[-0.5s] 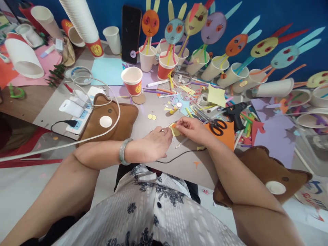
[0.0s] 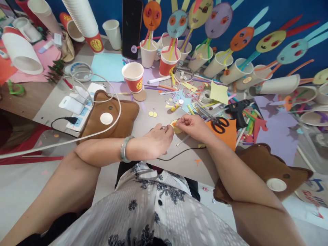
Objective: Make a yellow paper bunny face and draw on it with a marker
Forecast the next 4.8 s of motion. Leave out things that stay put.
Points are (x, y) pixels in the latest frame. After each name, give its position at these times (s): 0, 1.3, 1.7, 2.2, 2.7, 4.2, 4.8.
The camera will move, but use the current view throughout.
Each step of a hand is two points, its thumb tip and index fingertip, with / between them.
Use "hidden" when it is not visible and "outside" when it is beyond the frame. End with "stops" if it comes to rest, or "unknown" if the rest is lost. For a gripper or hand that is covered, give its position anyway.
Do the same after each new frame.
left hand: (165, 150)/(170, 132) (166, 150)/(170, 134) (166, 150)/(170, 135) (166, 148)/(169, 136) (167, 147)/(171, 136) (175, 140)/(170, 131) (174, 138)/(171, 128)
right hand: (174, 125)/(179, 127) (175, 125)/(178, 127) (175, 125)/(179, 125) (175, 124)/(174, 126) (177, 124)/(175, 126) (158, 92)/(159, 91) (170, 81)/(173, 82)

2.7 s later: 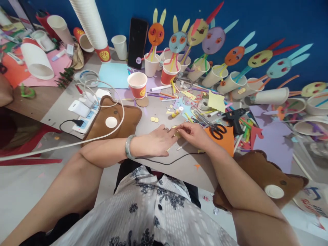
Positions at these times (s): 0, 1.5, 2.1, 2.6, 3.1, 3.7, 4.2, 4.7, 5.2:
large yellow paper circle: (176, 131) (177, 130) (177, 130) (173, 128) hidden hidden hidden (170, 126) (169, 127)
small orange paper circle: hidden hidden (171, 85) (186, 120) (180, 124) (181, 125) (181, 125) (179, 127) hidden
left hand: (168, 151)/(172, 140) (175, 145)/(170, 136) (174, 143)/(172, 133) (171, 140)/(167, 133) (178, 129)/(172, 125) (178, 127)/(176, 130) (178, 127)/(176, 130) (177, 135)/(172, 138) (175, 142)/(180, 128)
right hand: (178, 130)/(175, 131) (159, 99)/(160, 98) (171, 90)/(174, 90) (187, 120)/(191, 121) (180, 124)/(184, 126) (181, 127)/(184, 128) (179, 126)/(183, 128) (181, 126)/(181, 128) (181, 121)/(182, 114)

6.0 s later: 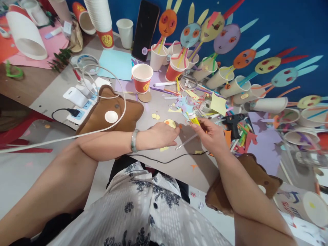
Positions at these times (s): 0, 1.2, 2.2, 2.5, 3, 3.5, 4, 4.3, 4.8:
yellow glue stick: (194, 120) (194, 125) (190, 125) (188, 126) (192, 123) (187, 123) (189, 122) (191, 121) (193, 121)
right hand: (190, 123)/(191, 123) (187, 126)/(188, 123) (183, 125)/(185, 124) (181, 125)/(183, 125) (187, 124)/(188, 123) (181, 125)/(182, 124) (183, 123)/(183, 123) (186, 122)/(187, 121) (187, 122)/(189, 122)

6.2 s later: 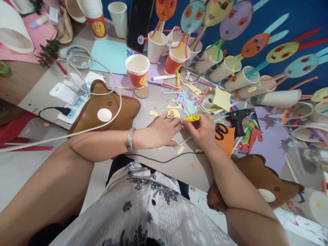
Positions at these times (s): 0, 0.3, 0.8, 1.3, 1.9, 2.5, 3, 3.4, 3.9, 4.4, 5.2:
yellow glue stick: (191, 118) (192, 118) (190, 118) (197, 118) (194, 118) (194, 119) (195, 119) (198, 117) (198, 120) (194, 123) (190, 128)
left hand: (175, 143)/(179, 124) (175, 142)/(179, 123) (175, 143)/(177, 125) (175, 144)/(177, 125) (175, 144)/(177, 125) (175, 145)/(177, 125) (175, 144)/(176, 126) (175, 145)/(178, 124) (177, 144)/(177, 127) (169, 124)/(177, 121) (168, 127)/(179, 125)
right hand: (183, 120)/(191, 124) (186, 118)/(190, 120) (183, 121)/(183, 120) (188, 119)/(189, 117) (187, 119)/(188, 116) (185, 120)/(188, 118) (186, 120)/(188, 119) (189, 118)/(192, 116) (191, 120)/(193, 119) (186, 124)/(188, 122) (184, 131)/(183, 128)

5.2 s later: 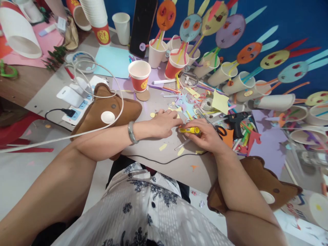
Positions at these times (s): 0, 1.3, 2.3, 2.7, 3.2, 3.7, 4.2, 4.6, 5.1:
yellow glue stick: (190, 130) (208, 113) (197, 104) (193, 106) stops
left hand: (169, 129)/(179, 127) (167, 130)/(178, 125) (165, 125)/(173, 127) (167, 124)/(169, 129) (166, 128)/(168, 132) (167, 129)/(169, 133) (167, 129)/(168, 133) (166, 130)/(168, 133) (181, 122)/(180, 119)
right hand: (184, 133)/(183, 130) (206, 117)/(206, 112) (191, 106)/(198, 101) (198, 113)/(209, 103) (180, 121)/(179, 120) (180, 121)/(179, 122) (179, 121)/(178, 121) (182, 121)/(179, 123) (186, 117)/(189, 119)

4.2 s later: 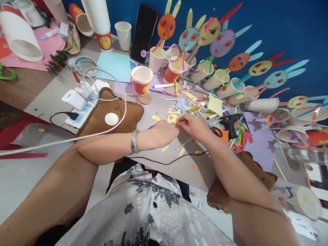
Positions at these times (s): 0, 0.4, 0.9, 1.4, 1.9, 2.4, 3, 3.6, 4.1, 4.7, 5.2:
large yellow paper circle: (172, 120) (172, 119) (179, 122) (181, 121) (188, 120) (192, 126) (192, 129) (192, 130) (189, 128) (173, 120) (173, 119)
small orange paper circle: (176, 123) (176, 123) (180, 123) (184, 123) (189, 122) (188, 126) (187, 128) hidden hidden hidden hidden
left hand: (168, 131)/(169, 134) (167, 132)/(169, 135) (182, 124)/(180, 121) (183, 121)/(183, 123) (185, 121)/(184, 124) (184, 127)/(183, 128) (184, 128)/(180, 128) (184, 129)/(182, 131) (185, 133)/(180, 133) (183, 140)/(181, 143) (173, 136)/(173, 126)
right hand: (179, 123)/(177, 123) (181, 123)/(179, 125) (186, 119)/(189, 121) (185, 120)/(189, 121) (191, 122)/(194, 121) (190, 125)/(189, 125) (190, 127)/(187, 129) (188, 130)/(190, 128) (189, 131)/(186, 132) (193, 121)/(193, 121) (180, 118)/(180, 119)

